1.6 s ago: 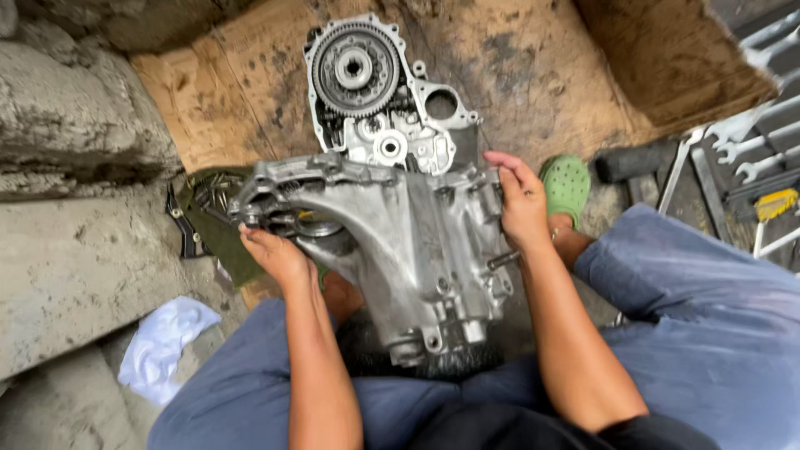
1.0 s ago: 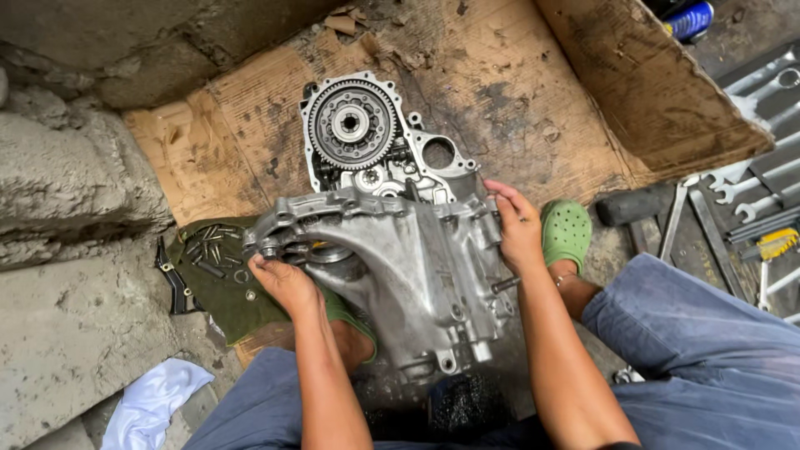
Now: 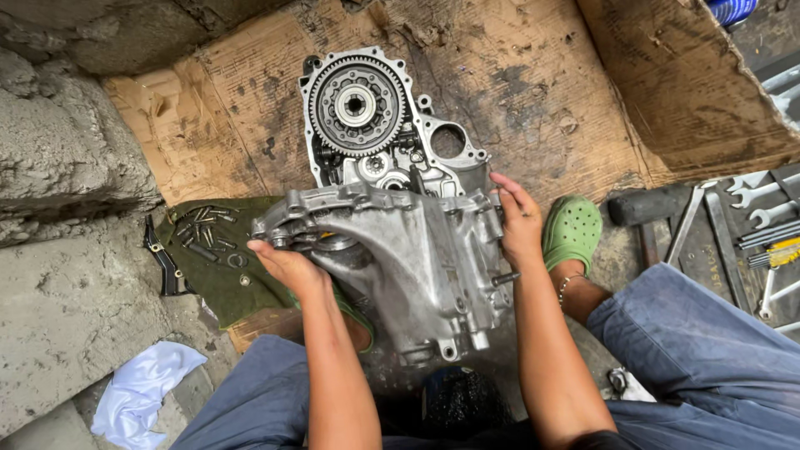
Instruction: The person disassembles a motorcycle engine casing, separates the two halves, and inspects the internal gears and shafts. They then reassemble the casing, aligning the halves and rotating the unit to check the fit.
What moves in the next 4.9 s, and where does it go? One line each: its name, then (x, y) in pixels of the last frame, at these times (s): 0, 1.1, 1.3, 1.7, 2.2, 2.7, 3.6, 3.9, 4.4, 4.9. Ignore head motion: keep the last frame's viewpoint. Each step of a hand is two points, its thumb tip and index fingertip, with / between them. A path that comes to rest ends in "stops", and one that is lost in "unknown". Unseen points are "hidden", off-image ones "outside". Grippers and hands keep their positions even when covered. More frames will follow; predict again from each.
silver casing half with gear shafts: (394, 260) (393, 262) (398, 280) (406, 304) (417, 318) (437, 319) (441, 323) (450, 315) stops
left hand: (250, 245)/(264, 223) (243, 243)/(260, 222) (254, 260)/(270, 250) (267, 292)/(297, 286) (291, 315)/(315, 308) (319, 310)/(343, 305) (324, 314)/(349, 316) (331, 313)/(352, 314) (343, 327)/(344, 318) (347, 330)/(347, 311)
right hand: (501, 192)/(494, 177) (485, 197)/(463, 230) (490, 208)/(468, 229) (501, 241)/(487, 247) (528, 265)/(508, 270) (552, 280)/(518, 256) (542, 281)/(515, 254) (555, 275)/(526, 243) (553, 276)/(525, 237) (547, 295)/(525, 252)

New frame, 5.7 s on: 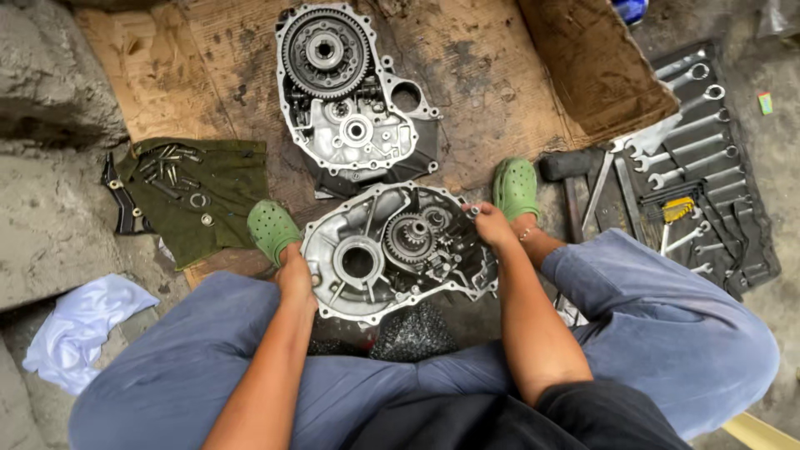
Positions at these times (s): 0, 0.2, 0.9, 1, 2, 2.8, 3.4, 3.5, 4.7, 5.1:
silver casing half with gear shafts: (398, 252) (403, 258) (397, 235) (399, 234) (411, 236) (398, 247) (400, 231) stops
left hand: (293, 246)/(305, 245) (296, 247)/(311, 250) (301, 218)/(315, 222) (302, 215)/(316, 220) (363, 215)/(351, 198) (297, 230)/(307, 246) (304, 193)/(305, 207) (309, 189)/(299, 195) (422, 275)/(388, 281) (423, 272)/(389, 285)
right hand: (462, 206)/(453, 201) (467, 208)/(473, 205) (475, 193)/(484, 191) (478, 188)/(484, 188) (509, 179)/(486, 198) (464, 204)/(457, 244) (444, 201)/(454, 219) (480, 196)/(485, 186) (523, 228)/(516, 179) (510, 233)/(505, 189)

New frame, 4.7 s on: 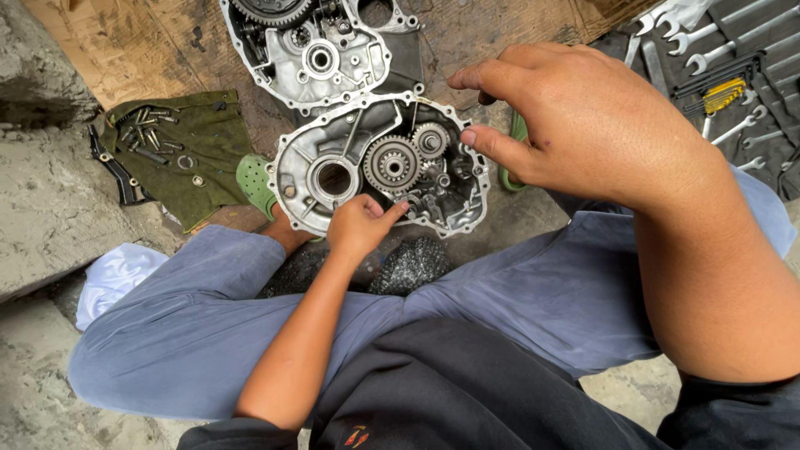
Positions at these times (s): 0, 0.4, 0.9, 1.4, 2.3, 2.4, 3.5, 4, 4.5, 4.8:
left hand: (407, 209)/(374, 220) (408, 206)/(375, 223) (400, 206)/(386, 213) (415, 223)/(405, 186) (420, 221)/(409, 192) (419, 222)/(409, 193) (416, 221)/(407, 190) (408, 206)/(400, 193) (410, 201)/(400, 205) (409, 198)/(401, 206)
right hand: (473, 140)/(460, 77) (460, 148)/(452, 94) (462, 211)/(464, 204) (441, 198)/(448, 201) (439, 196)/(439, 208) (438, 196)/(440, 209) (437, 195)/(437, 206) (432, 188)/(430, 199) (437, 189)/(437, 198) (437, 188)/(441, 195)

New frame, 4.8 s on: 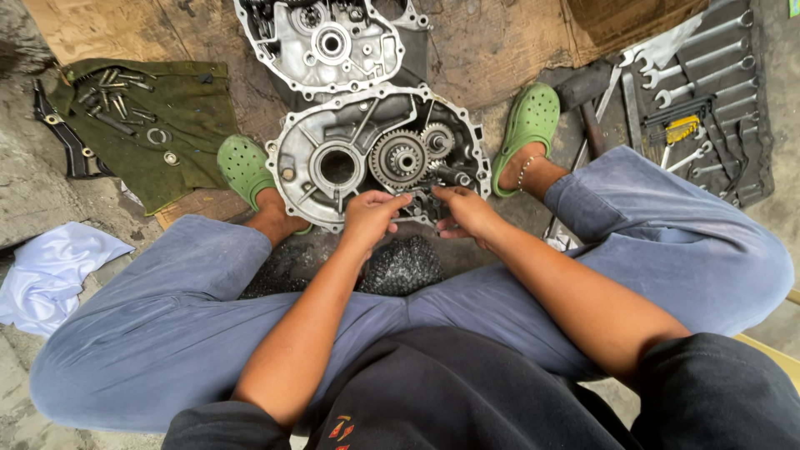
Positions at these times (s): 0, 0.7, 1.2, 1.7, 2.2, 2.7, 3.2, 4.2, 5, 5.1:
left hand: (408, 197)/(397, 205) (412, 207)/(388, 207) (412, 203)/(381, 205) (415, 218)/(413, 213) (416, 223)/(419, 213) (412, 220)/(415, 215) (397, 218)/(398, 207) (357, 192)/(348, 187) (412, 226)/(372, 182) (414, 223)/(376, 181)
right hand: (435, 189)/(434, 197) (437, 202)/(430, 206) (438, 192)/(435, 203) (431, 193)/(426, 202) (431, 198)/(427, 208) (425, 198)/(424, 214) (437, 216)/(446, 205) (423, 216)/(428, 209) stops

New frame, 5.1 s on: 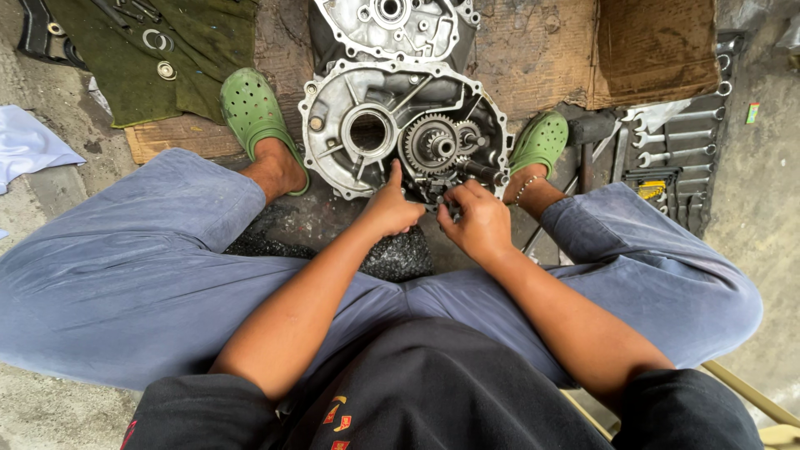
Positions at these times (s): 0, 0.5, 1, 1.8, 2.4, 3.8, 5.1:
silver casing half with gear shafts: (406, 134) (406, 134) (407, 135) (406, 143) (390, 146) (409, 140) (415, 170)
silver casing half with large ring gear: (390, 14) (390, 14) (390, 14) (390, 14) (390, 14) (390, 14) outside
left hand: (421, 210)/(390, 159) (422, 210)/(390, 159) (422, 206)/(386, 158) (286, 67)/(270, 75) (254, 130)/(270, 164) (266, 76)/(292, 105) (296, 49)/(316, 104)
right hand: (442, 207)/(449, 201) (439, 208)/(447, 202) (439, 210)/(449, 202) (530, 117)/(512, 127) (508, 93)/(499, 119) (523, 103)/(511, 125) outside

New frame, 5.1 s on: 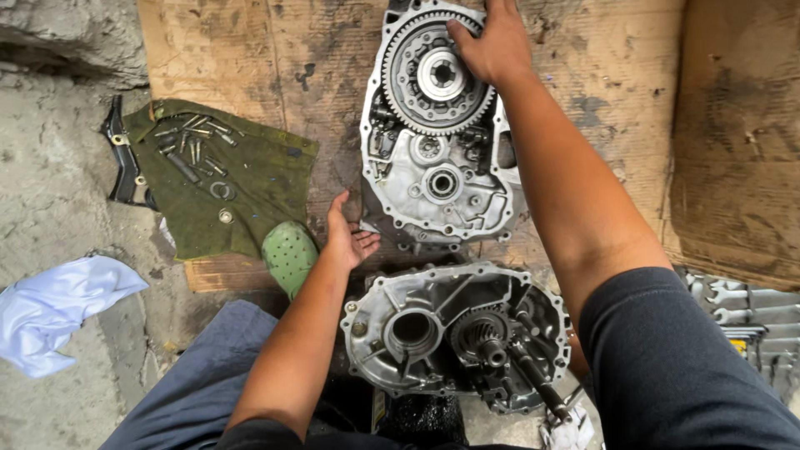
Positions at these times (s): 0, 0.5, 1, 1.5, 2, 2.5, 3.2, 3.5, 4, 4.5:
silver casing half with large ring gear: (438, 129) (437, 134) (424, 114) (397, 85) (397, 89) (402, 92) (472, 153) (457, 168) (456, 155) (452, 148)
left hand: (350, 186)/(365, 222) (326, 198)/(365, 225) (278, 153)/(311, 174) (249, 48)/(243, 85) (256, 59)/(243, 81) (260, 65)/(246, 107) (394, 28)/(348, 44) (376, 48)/(327, 65) (371, 60)/(335, 47) (339, 219)/(320, 201)

